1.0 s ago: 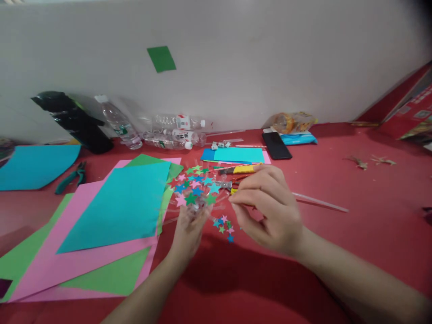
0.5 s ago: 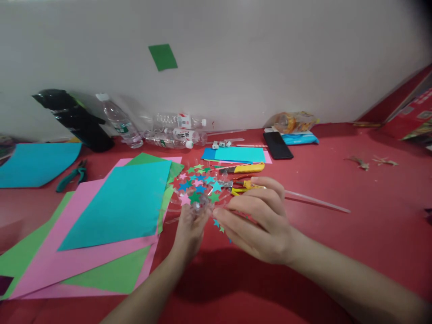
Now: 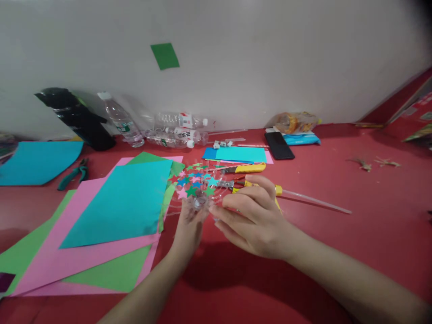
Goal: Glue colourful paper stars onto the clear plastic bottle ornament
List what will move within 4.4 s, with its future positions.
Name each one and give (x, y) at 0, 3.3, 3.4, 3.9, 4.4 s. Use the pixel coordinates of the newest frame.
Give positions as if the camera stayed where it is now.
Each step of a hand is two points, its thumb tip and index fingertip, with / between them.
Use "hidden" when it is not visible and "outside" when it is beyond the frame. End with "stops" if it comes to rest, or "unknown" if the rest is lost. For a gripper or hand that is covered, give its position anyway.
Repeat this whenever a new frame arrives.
left hand: (211, 205)/(201, 196) (208, 205)/(210, 202) (208, 206)/(209, 206) stops
right hand: (220, 217)/(218, 217) (225, 206)/(225, 206) (225, 206)/(225, 205) (237, 197)/(234, 201) (228, 207)/(225, 211)

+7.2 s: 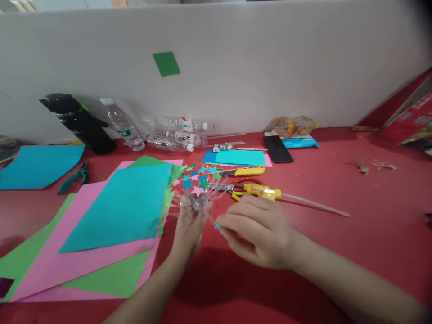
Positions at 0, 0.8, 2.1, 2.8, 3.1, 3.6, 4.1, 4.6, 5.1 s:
clear plastic bottle ornament with paper stars: (196, 193) hidden (199, 193) (199, 194) (202, 194) (206, 196) (209, 197) (208, 197) (193, 196)
right hand: (226, 228)/(220, 226) (233, 207)/(226, 197) (234, 215)/(228, 204) (223, 217)/(215, 207) (222, 215)/(216, 214) (223, 217)/(218, 220) (222, 214)/(218, 211) (223, 214)/(218, 207) (244, 200)/(240, 204)

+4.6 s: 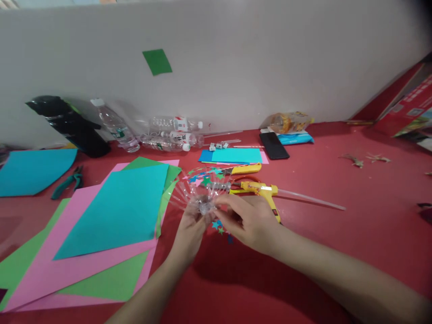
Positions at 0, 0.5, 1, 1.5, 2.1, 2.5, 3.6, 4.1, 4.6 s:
clear plastic bottle ornament with paper stars: (204, 196) (190, 196) (189, 195) (192, 194) (196, 194) (194, 194) (196, 194) (195, 193) (204, 198)
left hand: (217, 210)/(211, 200) (190, 200)/(194, 198) (195, 201)/(193, 196) (209, 206)/(199, 199) (213, 210)/(198, 197) (210, 207)/(200, 196) (216, 211)/(198, 203) (211, 207)/(199, 202) (213, 217)/(199, 212)
right hand: (219, 213)/(214, 206) (239, 198)/(235, 202) (236, 213)/(231, 219) (226, 226)/(217, 225) (224, 229)/(214, 225) (215, 223)/(208, 214) (223, 222)/(215, 217) (220, 222)/(215, 221) (224, 219)/(219, 214)

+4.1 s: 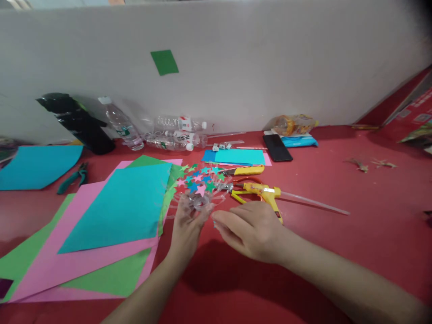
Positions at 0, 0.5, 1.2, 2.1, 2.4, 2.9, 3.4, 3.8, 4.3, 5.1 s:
clear plastic bottle ornament with paper stars: (198, 193) (207, 198) (203, 195) (201, 192) (203, 193) stops
left hand: (213, 207)/(202, 201) (215, 216)/(202, 211) (212, 213)/(197, 201) (217, 212)/(200, 196) (217, 214)/(201, 195) (218, 212)/(204, 199) (217, 212)/(204, 200) (217, 211)/(204, 201) (217, 212)/(203, 199) (218, 211)/(202, 197)
right hand: (223, 222)/(217, 220) (228, 219)/(223, 214) (226, 216)/(220, 209) (234, 219)/(225, 214) (229, 224)/(220, 212) (224, 220)/(218, 209) (225, 221)/(219, 209) (221, 222)/(218, 209) (229, 223)/(221, 214) (235, 214)/(232, 210)

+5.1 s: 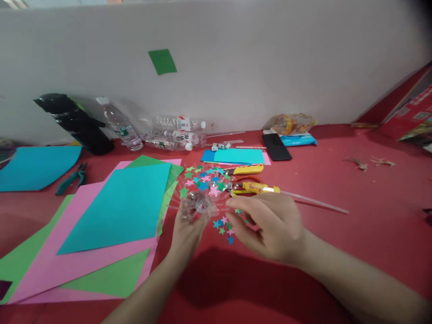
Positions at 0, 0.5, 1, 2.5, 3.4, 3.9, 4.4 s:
clear plastic bottle ornament with paper stars: (203, 193) (193, 194) (201, 194) (201, 196) (203, 196) (196, 194) (190, 192)
left hand: (217, 211)/(201, 197) (212, 207)/(199, 197) (218, 205)/(208, 198) stops
right hand: (234, 214)/(230, 209) (237, 209)/(234, 215) (233, 207)/(222, 206) (222, 217)/(217, 212) (228, 216)/(222, 221) (231, 215)/(226, 212) (223, 217)/(223, 209)

